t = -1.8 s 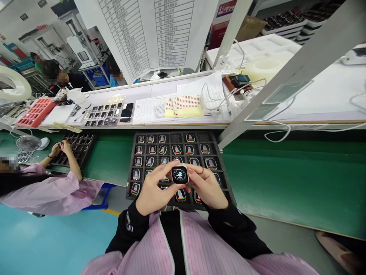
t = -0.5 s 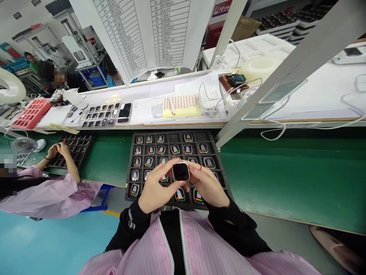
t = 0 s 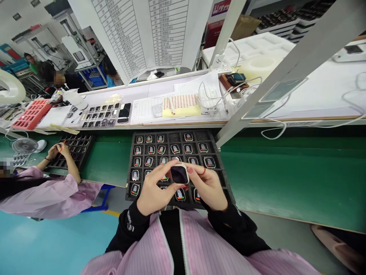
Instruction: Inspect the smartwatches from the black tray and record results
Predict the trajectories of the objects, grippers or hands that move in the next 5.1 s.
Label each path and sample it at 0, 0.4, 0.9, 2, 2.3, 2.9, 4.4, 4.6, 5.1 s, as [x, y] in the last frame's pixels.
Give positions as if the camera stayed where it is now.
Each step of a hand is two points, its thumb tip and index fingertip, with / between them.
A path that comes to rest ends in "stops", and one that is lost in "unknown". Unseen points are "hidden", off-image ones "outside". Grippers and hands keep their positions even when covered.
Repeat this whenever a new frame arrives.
silver-cased smartwatch: [180, 174] [183, 174] [184, 172] [186, 171] [185, 170] [173, 151] [184, 153] [185, 154] [188, 159]
left hand: [185, 184]/[178, 160] [186, 184]/[181, 161] [188, 181]/[183, 158] [187, 180]/[187, 159] [186, 179]/[186, 158] [176, 160]/[173, 140] [187, 162]/[185, 139] [188, 165]/[187, 140] [190, 170]/[192, 144]
right hand: [186, 168]/[172, 167] [190, 169]/[174, 165] [192, 169]/[177, 163] [187, 168]/[178, 163] [185, 171]/[177, 161] [194, 159]/[185, 154] [193, 150]/[180, 143] [194, 151]/[181, 146] [199, 157]/[185, 152]

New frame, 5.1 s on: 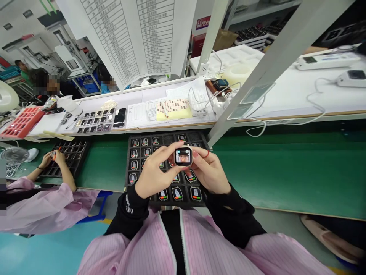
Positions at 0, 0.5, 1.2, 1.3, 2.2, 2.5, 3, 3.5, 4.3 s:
silver-cased smartwatch: [183, 157] [198, 131] [207, 118] [207, 120] [212, 125] [204, 125] [198, 122] [197, 125] [187, 134]
left hand: [185, 166]/[185, 143] [197, 141]/[202, 116] [201, 130]/[214, 102] [201, 131]/[214, 102] [208, 136]/[217, 105] [199, 136]/[208, 105] [196, 135]/[199, 105] [195, 137]/[200, 108] [187, 142]/[193, 120]
right hand: [192, 154]/[180, 151] [211, 128]/[194, 122] [224, 117]/[206, 107] [225, 117]/[205, 108] [232, 121]/[206, 115] [221, 121]/[200, 115] [217, 119]/[191, 113] [216, 123]/[193, 118] [194, 132]/[190, 131]

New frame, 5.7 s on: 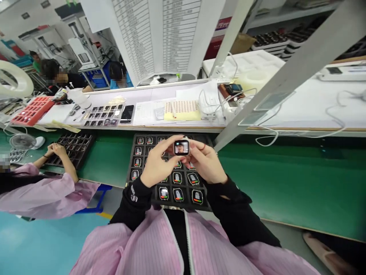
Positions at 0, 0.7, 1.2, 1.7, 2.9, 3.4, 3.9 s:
silver-cased smartwatch: [181, 147] [187, 163] [187, 164] [185, 164] stops
left hand: [184, 157]/[184, 138] [191, 173]/[189, 153] [190, 174]/[190, 154] [187, 174]/[187, 154] [188, 174]/[189, 154] [189, 175]/[191, 155] [186, 177]/[185, 158]
right hand: [190, 144]/[180, 142] [194, 162]/[192, 161] [194, 164]/[192, 166] [191, 164]/[189, 166] [191, 163]/[191, 165] [191, 164]/[193, 165] [193, 163]/[179, 166]

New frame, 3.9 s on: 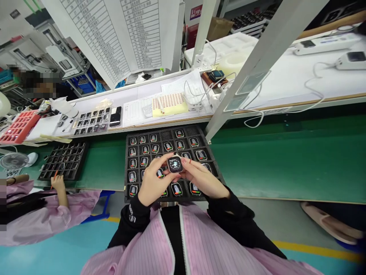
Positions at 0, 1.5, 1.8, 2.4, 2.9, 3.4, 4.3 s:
silver-cased smartwatch: [174, 164] [142, 169] [143, 164] [151, 124] [152, 124] [152, 124] [149, 122]
white pen: hidden [159, 105] [159, 96] [159, 101] [161, 99] [161, 99] [163, 116]
left hand: [177, 174]/[174, 155] [143, 164]/[141, 163] [145, 156]/[143, 158] [150, 120]/[150, 115] [151, 118]/[151, 115] [150, 118]/[151, 115] [151, 118]/[151, 122]
right hand: [180, 160]/[168, 163] [155, 103]/[154, 103] [150, 90]/[153, 99] [147, 97]/[151, 104] [153, 105]/[157, 104] [154, 105]/[158, 104] [154, 110]/[153, 111]

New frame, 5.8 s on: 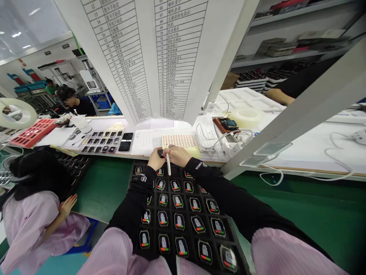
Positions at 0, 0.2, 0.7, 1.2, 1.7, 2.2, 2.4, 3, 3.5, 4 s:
silver-cased smartwatch: [161, 153] [162, 154] [179, 141] [185, 142] stops
white pen: [169, 163] [172, 158] [181, 147] [167, 146] [144, 135] [146, 132] stops
left hand: [166, 158]/[162, 149] [169, 159]/[164, 149] [164, 163]/[157, 153] [129, 160]/[131, 155] [133, 162]/[136, 155] [137, 161]/[138, 153] stops
right hand: [166, 156]/[166, 156] [166, 152]/[171, 151] [180, 145]/[184, 141] [156, 141]/[155, 143] [135, 134]/[138, 136] [138, 134]/[141, 137] stops

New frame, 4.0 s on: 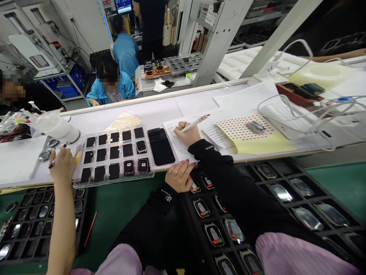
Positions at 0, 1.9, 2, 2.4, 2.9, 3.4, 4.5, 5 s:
white pen: [194, 124] [194, 123] [198, 122] [200, 123] [208, 120] [210, 116] hidden [197, 146]
right hand: [176, 130]/[184, 132] [178, 130]/[186, 131] [179, 127]/[186, 130] [179, 118]/[180, 125] [183, 123]/[189, 127] [192, 123]/[201, 126] [210, 131]/[195, 122] outside

